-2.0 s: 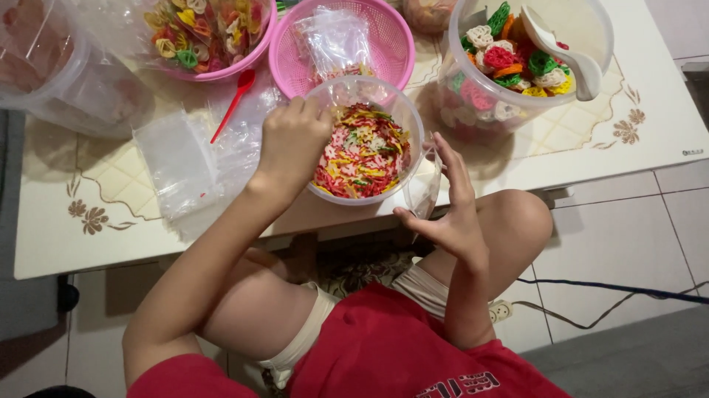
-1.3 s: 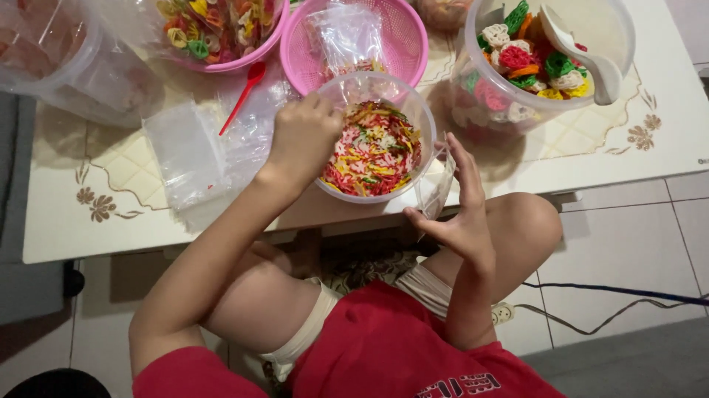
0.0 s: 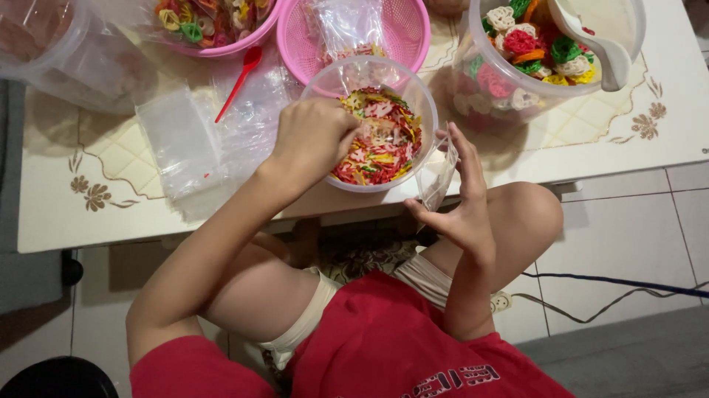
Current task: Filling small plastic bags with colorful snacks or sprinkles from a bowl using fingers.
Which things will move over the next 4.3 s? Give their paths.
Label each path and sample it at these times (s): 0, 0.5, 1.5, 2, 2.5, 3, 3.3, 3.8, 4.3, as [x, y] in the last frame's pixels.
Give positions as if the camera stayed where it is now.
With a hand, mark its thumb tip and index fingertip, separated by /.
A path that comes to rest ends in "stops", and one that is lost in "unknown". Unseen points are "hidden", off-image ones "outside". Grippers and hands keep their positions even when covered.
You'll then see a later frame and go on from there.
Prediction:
clear zip bag with colorful snacks: [436, 177] [436, 177] [435, 178] [436, 177] [436, 178] [437, 178] [435, 178] [431, 177] [449, 188]
left hand: [352, 134]/[352, 135] [352, 138]/[353, 133] [349, 140]/[352, 137] [355, 143]/[357, 138] [356, 141]/[358, 135] [362, 137]/[366, 130] [346, 124]/[349, 117] [383, 163]/[389, 146] [343, 135]/[340, 128]
right hand: [401, 201]/[450, 124] [403, 202]/[450, 125] [402, 203]/[449, 127] [402, 202]/[450, 126] [401, 202]/[449, 128] [402, 204]/[450, 127] [402, 203]/[450, 127] [404, 205]/[447, 128] [414, 224]/[459, 137]

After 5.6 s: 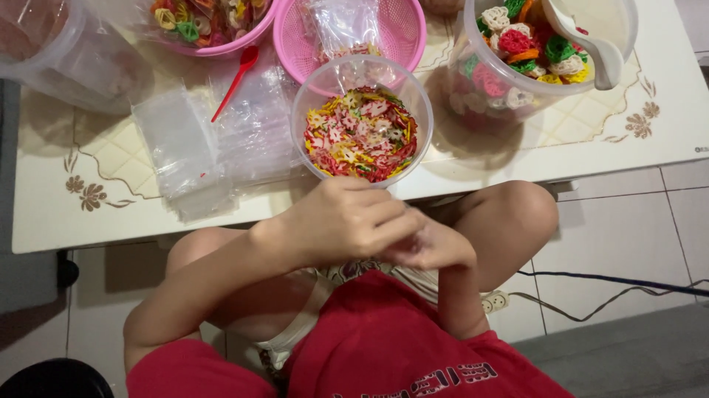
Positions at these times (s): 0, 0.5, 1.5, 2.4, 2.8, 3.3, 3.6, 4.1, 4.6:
clear zip bag with colorful snacks: [414, 234] [412, 160] [421, 142] [421, 148] [417, 146] [421, 168] [422, 162] [437, 202] [430, 211]
left hand: [424, 243]/[413, 219] [373, 151]/[354, 106] [405, 212]/[411, 157] [408, 203]/[407, 179] [397, 205]/[398, 187] [393, 198]/[399, 201] [400, 204]/[405, 195] [392, 232]/[400, 217] [410, 203]/[404, 195]
right hand: [387, 266]/[380, 257] [405, 208]/[399, 181] [396, 203]/[428, 158] [387, 204]/[417, 155] [388, 206]/[401, 164] [386, 223]/[396, 178] [393, 215]/[406, 183] [437, 255]/[441, 158] [425, 205]/[429, 197]

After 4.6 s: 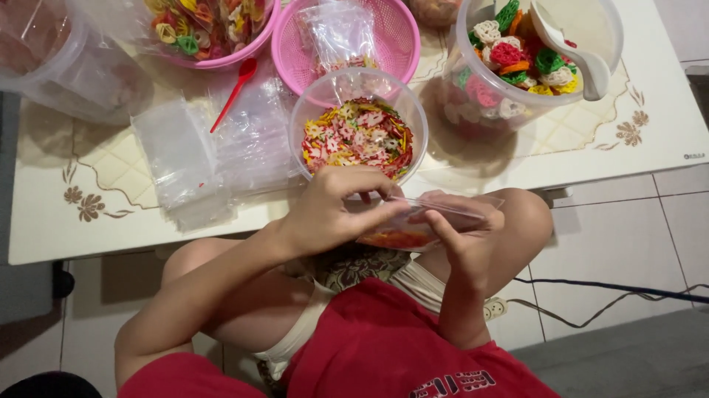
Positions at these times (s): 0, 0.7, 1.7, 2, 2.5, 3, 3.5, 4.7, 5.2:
clear zip bag with colorful snacks: [423, 219] [424, 222] [417, 223] [412, 225] [418, 222] [414, 226] [412, 225] [407, 228] [398, 178]
left hand: [402, 212]/[396, 204] [401, 211]/[401, 213] [171, 198]/[276, 27] [378, 228]/[404, 153] [398, 222]/[401, 218] [400, 229]/[401, 222] [402, 223]/[404, 227] [400, 220]/[404, 217] [390, 186]/[399, 174]
right hand: [418, 213]/[422, 205] [417, 214]/[417, 214] [436, 221]/[438, 218] [423, 233]/[424, 223] [418, 227]/[420, 218] [436, 228]/[429, 230] [419, 229]/[412, 223] [449, 219]/[424, 221] [388, 239]/[401, 179]

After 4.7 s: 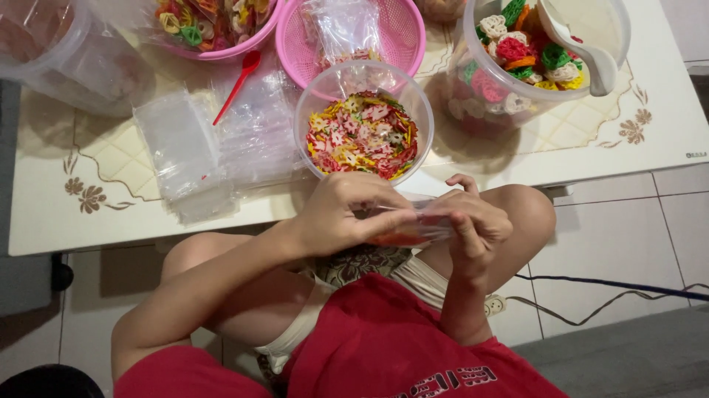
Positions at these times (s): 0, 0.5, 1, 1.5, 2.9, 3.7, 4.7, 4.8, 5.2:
clear zip bag with colorful snacks: [412, 223] [404, 173] [423, 146] [289, 65] [355, 35] stops
empty clear zip bag: hidden hidden hidden hidden hidden [166, 113] [168, 74] [170, 74] [175, 61]
left hand: [408, 214]/[411, 212] [398, 180]/[407, 168] [402, 191]/[406, 139] [292, 65]/[248, 23] [259, 138]/[240, 116] [177, 128]/[119, 71] [171, 75]/[132, 17] [162, 67]/[117, 15] [167, 57]/[115, 8]
right hand: [457, 214]/[430, 216] [393, 234]/[408, 173] [395, 209]/[413, 184] [416, 200]/[436, 152] [403, 191]/[401, 175] [402, 196]/[398, 176] stops

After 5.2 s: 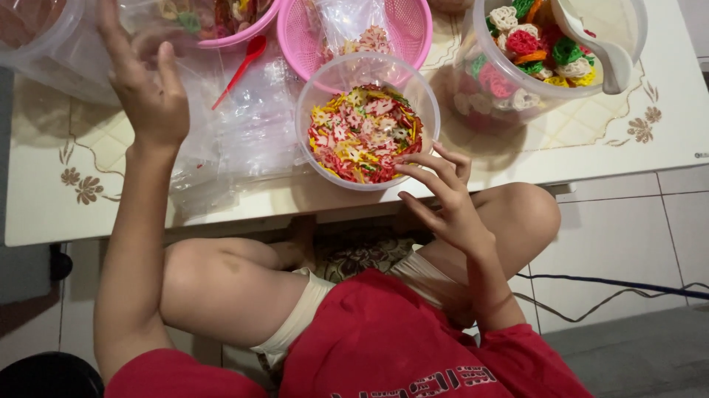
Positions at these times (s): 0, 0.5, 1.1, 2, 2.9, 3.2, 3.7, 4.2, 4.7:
empty clear zip bag: [168, 53] [176, 47] [188, 44] [380, 211] [399, 236] [447, 251] [435, 230] [437, 226] [434, 232]
left hand: [161, 48]/outside [169, 49]/outside [177, 37]/outside [350, 208]/[389, 171] [378, 226]/[405, 176] [396, 253]/[384, 224] [392, 310]/[398, 258] [398, 295]/[399, 256] [401, 237]/[408, 226]
right hand: [399, 197]/[396, 170] [399, 197]/[397, 169] [403, 201]/[396, 172] [408, 217]/[399, 208] [422, 257]/[427, 250] [468, 306]/[478, 293] [403, 304]/[417, 295] [397, 304]/[416, 290] [401, 245]/[417, 275]

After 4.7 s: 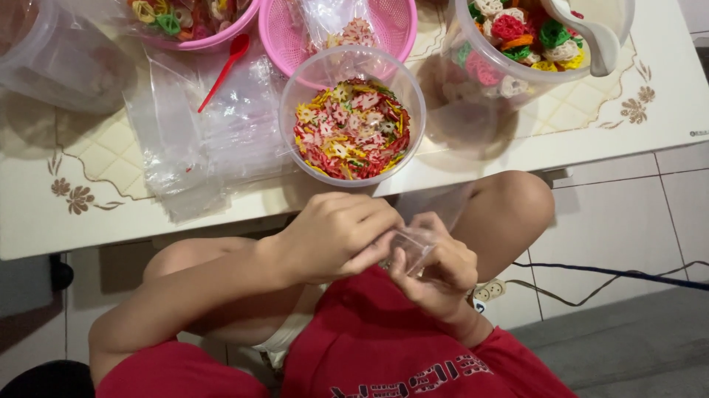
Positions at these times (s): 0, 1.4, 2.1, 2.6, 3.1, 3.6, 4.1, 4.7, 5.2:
empty clear zip bag: [423, 227] [389, 223] [390, 210] [393, 213] [394, 221] [393, 229] stops
left hand: [390, 234]/[398, 222] [374, 218]/[398, 196] [379, 213]/[395, 163] [388, 221]/[382, 211] [395, 252]/[386, 222] [397, 267]/[396, 232] [398, 272]/[385, 237] [397, 271]/[383, 242] [387, 277]/[391, 238]
right hand: [390, 242]/[408, 272] [363, 232]/[389, 182] [369, 232]/[407, 158] [368, 236]/[406, 156] [373, 257]/[392, 174] [366, 276]/[374, 187] [363, 281]/[376, 188] [363, 271]/[377, 188] [367, 264]/[376, 192]

